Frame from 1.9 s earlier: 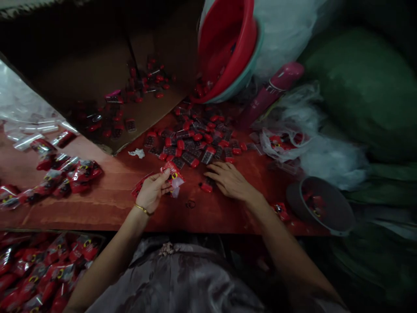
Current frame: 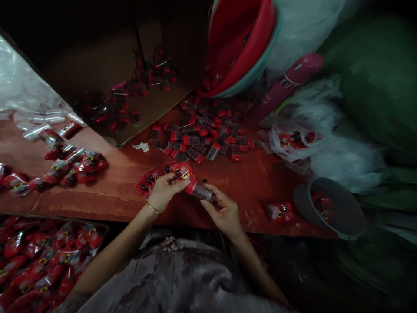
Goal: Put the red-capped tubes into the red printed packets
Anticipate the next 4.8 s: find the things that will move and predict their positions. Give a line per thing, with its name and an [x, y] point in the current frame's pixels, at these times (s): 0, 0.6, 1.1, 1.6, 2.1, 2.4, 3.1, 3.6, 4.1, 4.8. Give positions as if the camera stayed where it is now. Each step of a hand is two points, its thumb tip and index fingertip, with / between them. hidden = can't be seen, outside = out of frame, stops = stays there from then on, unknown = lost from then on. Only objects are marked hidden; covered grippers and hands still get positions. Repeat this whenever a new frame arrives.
red printed packet: [184, 175] [179, 172] [174, 173] [105, 154] stops
red-capped tube: [199, 190] [193, 184] [181, 178] hidden hidden hidden hidden hidden hidden hidden
red printed packet: hidden hidden hidden [174, 184] [175, 184] [177, 176] [175, 174] [178, 179] [177, 179] [174, 174]
red-capped tube: hidden hidden hidden [200, 159] [209, 173] [209, 173] [209, 173] [205, 186] [200, 196] [192, 190]
left hand: [192, 181]/[187, 176] [192, 179]/[187, 179] [184, 180]/[181, 179] [113, 156]/[122, 155] [176, 186]/[179, 181] [180, 181]/[175, 164] [177, 171]/[173, 173] [175, 169]/[175, 174] [174, 170]/[173, 173] [181, 177]/[176, 173]
right hand: [203, 200]/[204, 185] [194, 193]/[195, 181] [183, 187]/[182, 176] [200, 164]/[197, 156] [191, 185]/[191, 177] [186, 178]/[181, 180] [189, 175]/[181, 175] [213, 188]/[205, 174] [206, 202]/[201, 187] [196, 198]/[195, 182]

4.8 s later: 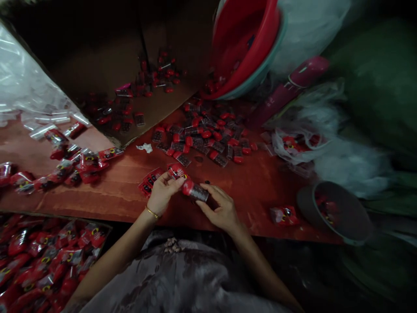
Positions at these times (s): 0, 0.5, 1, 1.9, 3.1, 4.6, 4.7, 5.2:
red printed packet: [179, 176] [178, 173] [177, 175] [116, 165] stops
red printed packet: hidden hidden hidden [175, 174] [177, 172] [184, 175] [186, 178] [187, 181]
red-capped tube: hidden hidden hidden [191, 165] [204, 175] [205, 194] [200, 194] [198, 191]
left hand: [184, 178]/[179, 174] [188, 180]/[185, 178] [188, 179]/[190, 182] [128, 157]/[134, 154] [180, 175]/[182, 168] [182, 172]/[179, 175] [183, 174]/[180, 177] [183, 174]/[181, 178]
right hand: [199, 199]/[199, 184] [192, 195]/[193, 183] [187, 194]/[191, 180] [195, 171]/[193, 162] [191, 179]/[188, 173] [200, 198]/[198, 191] [197, 200]/[195, 195] [193, 197]/[192, 193]

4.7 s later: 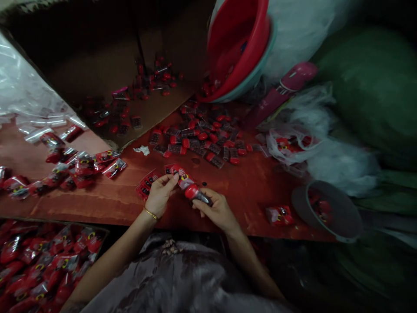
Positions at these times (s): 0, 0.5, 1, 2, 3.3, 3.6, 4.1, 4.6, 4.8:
red printed packet: [184, 180] [185, 183] [181, 176] [159, 171] [102, 160] stops
red printed packet: hidden hidden hidden hidden [183, 172] [184, 174] [191, 172] [193, 173] [195, 174]
red-capped tube: hidden hidden hidden hidden [220, 179] [220, 179] [222, 178] [220, 184] [212, 201]
left hand: [181, 176]/[178, 179] [181, 176]/[179, 180] [192, 186]/[187, 181] [161, 174]/[162, 175] [185, 179]/[185, 173] [189, 179]/[186, 178] [190, 170]/[183, 173] [192, 172]/[184, 176] [196, 175]/[187, 178]
right hand: [194, 201]/[193, 196] [190, 198]/[190, 195] [188, 192]/[190, 193] [179, 175]/[185, 172] [190, 176]/[186, 180] [194, 176]/[191, 184] [217, 178]/[224, 169] [218, 185]/[217, 182] [218, 193]/[203, 202]

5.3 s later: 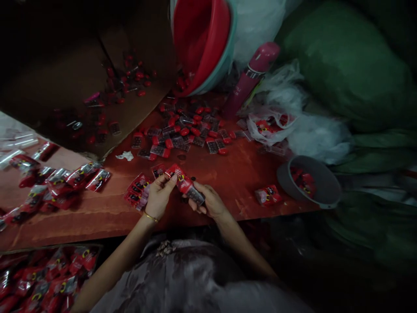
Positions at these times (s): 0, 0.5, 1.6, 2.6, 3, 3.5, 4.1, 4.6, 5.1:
red printed packet: [179, 177] [171, 174] [133, 173] [74, 160] stops
red-capped tube: [192, 192] [186, 186] hidden hidden hidden hidden hidden hidden hidden
red printed packet: hidden hidden [158, 175] [160, 183] [161, 180] [163, 175] [164, 174] [166, 179] [169, 182]
red-capped tube: hidden hidden hidden [194, 173] [198, 177] [198, 177] [198, 177] [198, 186] [192, 194]
left hand: [179, 177]/[178, 178] [181, 181]/[175, 179] [135, 171]/[138, 172] [164, 182]/[167, 176] [163, 178]/[165, 172] [168, 179]/[169, 176] [167, 176]/[166, 178] [166, 174]/[166, 178] [169, 177]/[169, 183]
right hand: [195, 181]/[184, 198] [193, 182]/[186, 192] [188, 163]/[190, 161] [175, 185]/[175, 179] [172, 184]/[171, 178] [169, 180]/[171, 180] [178, 177]/[173, 178] [205, 190]/[199, 178] [199, 200]/[194, 187]

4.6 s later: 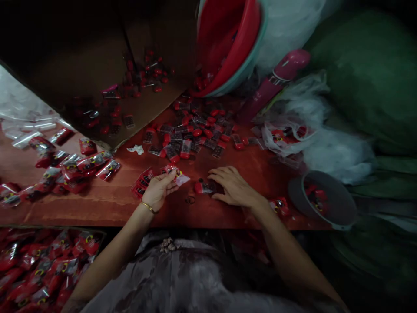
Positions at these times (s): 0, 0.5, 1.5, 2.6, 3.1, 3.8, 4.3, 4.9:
red printed packet: [177, 177] [179, 180] [170, 176] [170, 172] [164, 174] [138, 184] [146, 184] [191, 194]
red-capped tube: [205, 188] [200, 195] [187, 187] [182, 184] [178, 184] [152, 190] [157, 191] hidden
left hand: [177, 171]/[175, 175] [179, 175]/[178, 181] [183, 179]/[179, 184] [185, 178]/[186, 180] [175, 179]/[177, 181] [149, 188]/[154, 186] [155, 192]/[162, 191] [191, 201]/[195, 195]
right hand: [212, 192]/[207, 179] [206, 202]/[203, 189] [187, 195]/[189, 184] [179, 190]/[182, 178] [177, 192]/[178, 178] [151, 198]/[151, 182] [155, 197]/[157, 187] [192, 204]/[191, 194]

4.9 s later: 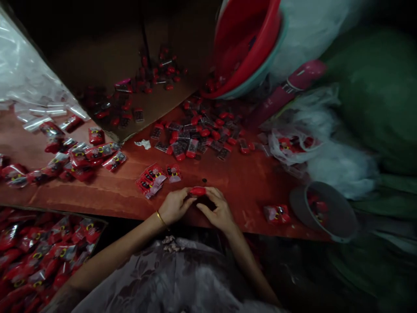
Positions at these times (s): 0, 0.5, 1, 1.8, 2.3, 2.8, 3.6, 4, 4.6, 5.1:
red printed packet: [197, 191] [197, 199] [62, 180] [37, 197] stops
red printed packet: [173, 174] [173, 174] [174, 174] [180, 170] [181, 168] [173, 158] [156, 156] [173, 164] [183, 176] [184, 173]
red-capped tube: hidden hidden hidden hidden hidden hidden [184, 161] [196, 186] [195, 195] [197, 191]
left hand: [195, 199]/[200, 193] [190, 200]/[195, 193] [72, 177]/[83, 174] [179, 169]/[178, 169] [171, 171]/[163, 157] [163, 164]/[167, 162] [159, 157]/[158, 163] [176, 165]/[174, 171] [184, 170]/[182, 180] [191, 180]/[189, 180]
right hand: [197, 202]/[196, 192] [197, 199]/[192, 193] [174, 179]/[175, 169] [182, 177]/[180, 176] [190, 168]/[189, 180] [180, 161]/[177, 166] [186, 161]/[179, 157] [201, 183]/[194, 182] [199, 191]/[194, 194] [201, 188]/[195, 190]

